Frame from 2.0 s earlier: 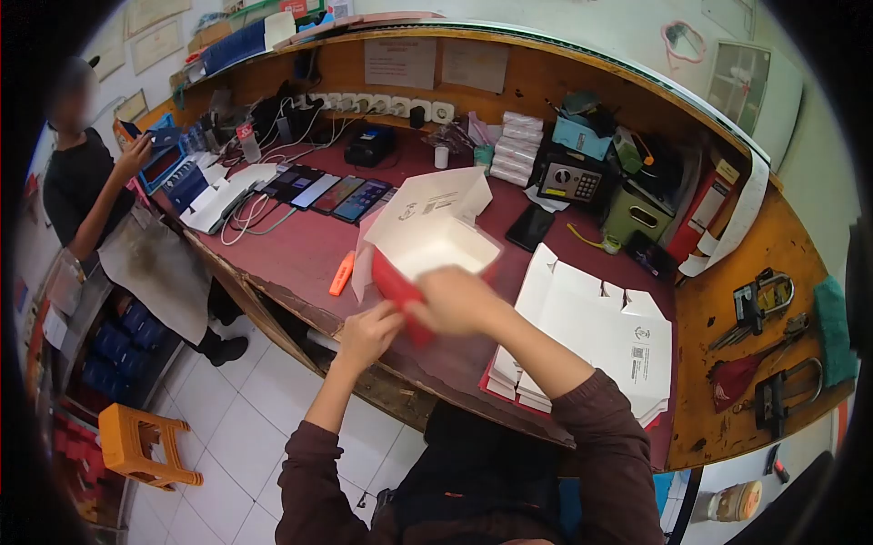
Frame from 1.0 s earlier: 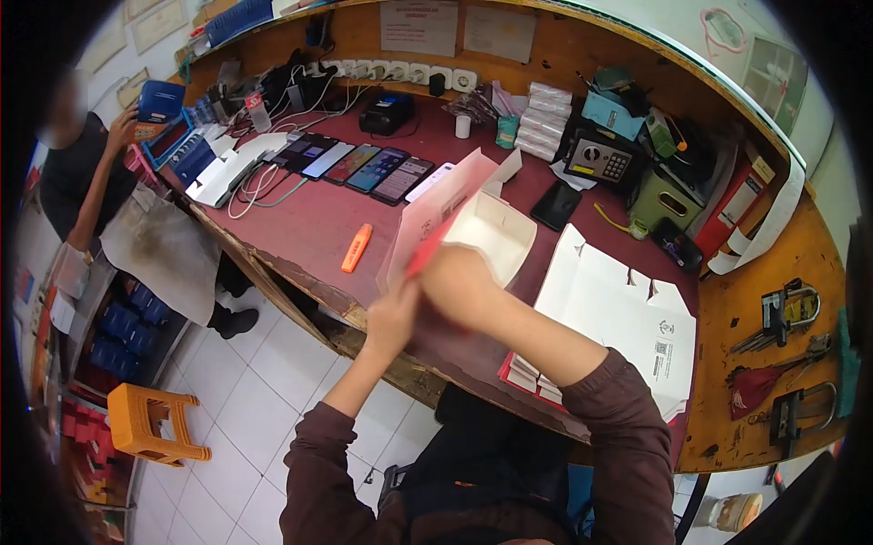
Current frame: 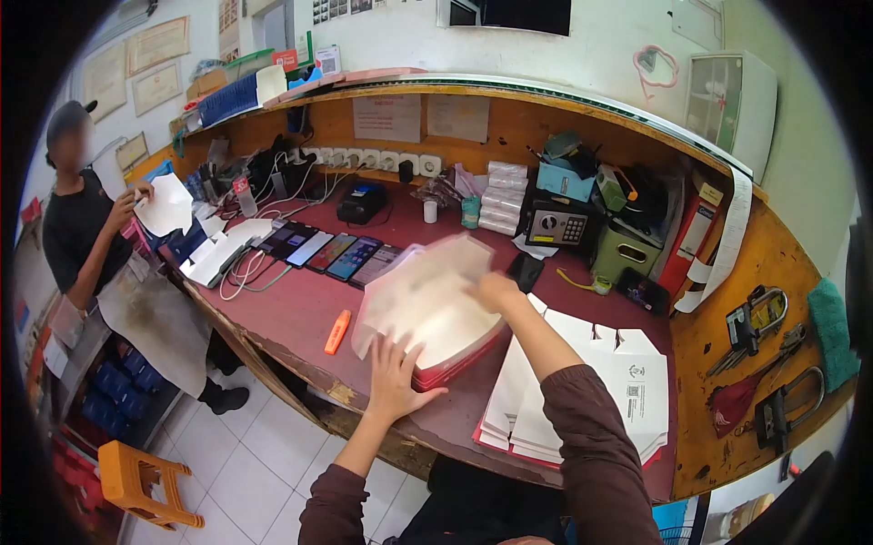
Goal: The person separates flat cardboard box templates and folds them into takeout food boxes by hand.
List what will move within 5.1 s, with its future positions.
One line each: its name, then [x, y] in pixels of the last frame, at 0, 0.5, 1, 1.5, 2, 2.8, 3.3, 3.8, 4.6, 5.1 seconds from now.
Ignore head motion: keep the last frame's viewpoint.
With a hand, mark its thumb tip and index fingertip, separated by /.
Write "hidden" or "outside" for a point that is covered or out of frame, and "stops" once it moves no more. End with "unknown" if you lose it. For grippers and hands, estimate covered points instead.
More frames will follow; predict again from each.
red and white cardboard takeout box: [436, 313] [437, 317] [411, 322] stops
red and white cardboard takeout box template: [600, 379] [600, 379] [600, 379] [571, 393] [586, 392] [534, 374] [560, 370] [553, 384] [587, 399] [611, 394]
left hand: [442, 385]/[423, 345] [435, 376]/[412, 369] [438, 376]/[410, 365] [551, 473]/[566, 431] [576, 409]/[559, 413] [578, 425]/[578, 392] [588, 450]/[583, 405] [526, 451]/[569, 422] [590, 459]/[586, 415] [579, 437]/[583, 416]
right hand: [462, 286]/[479, 282] [470, 295]/[480, 296] [518, 300]/[513, 302] [607, 469]/[593, 454] [576, 480]/[565, 469] [662, 449]/[651, 442] [621, 466]/[629, 443] [626, 457]/[624, 444] [588, 470]/[607, 444] [575, 470]/[594, 444]

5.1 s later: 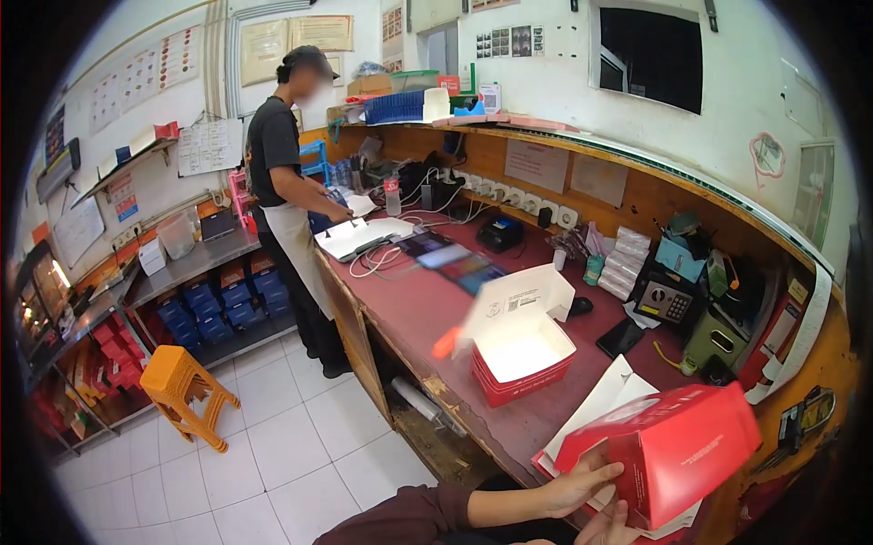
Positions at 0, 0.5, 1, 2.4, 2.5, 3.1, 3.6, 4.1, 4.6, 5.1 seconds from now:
red and white cardboard takeout box template: [662, 447] [680, 465] [688, 467] [655, 477] [650, 486] [643, 446] [635, 438] [648, 445] [652, 450] [643, 449]
left hand: [624, 464]/[633, 452] [613, 466]/[614, 469] [601, 483]/[624, 450] outside/[632, 493] [620, 521]/[629, 498] [606, 489]/[620, 461] [605, 494]/[620, 475] [608, 479]/[618, 477] [611, 475]/[611, 466] [616, 454]/[611, 461]
right hand: [607, 503]/[632, 485] [584, 510]/[608, 491] [612, 507]/[635, 485] [639, 521]/[657, 494] [640, 519]/[655, 493] [665, 512]/[678, 511] [634, 512]/[650, 495] [631, 492]/[642, 478] [643, 486]/[670, 466] [621, 477]/[639, 462]

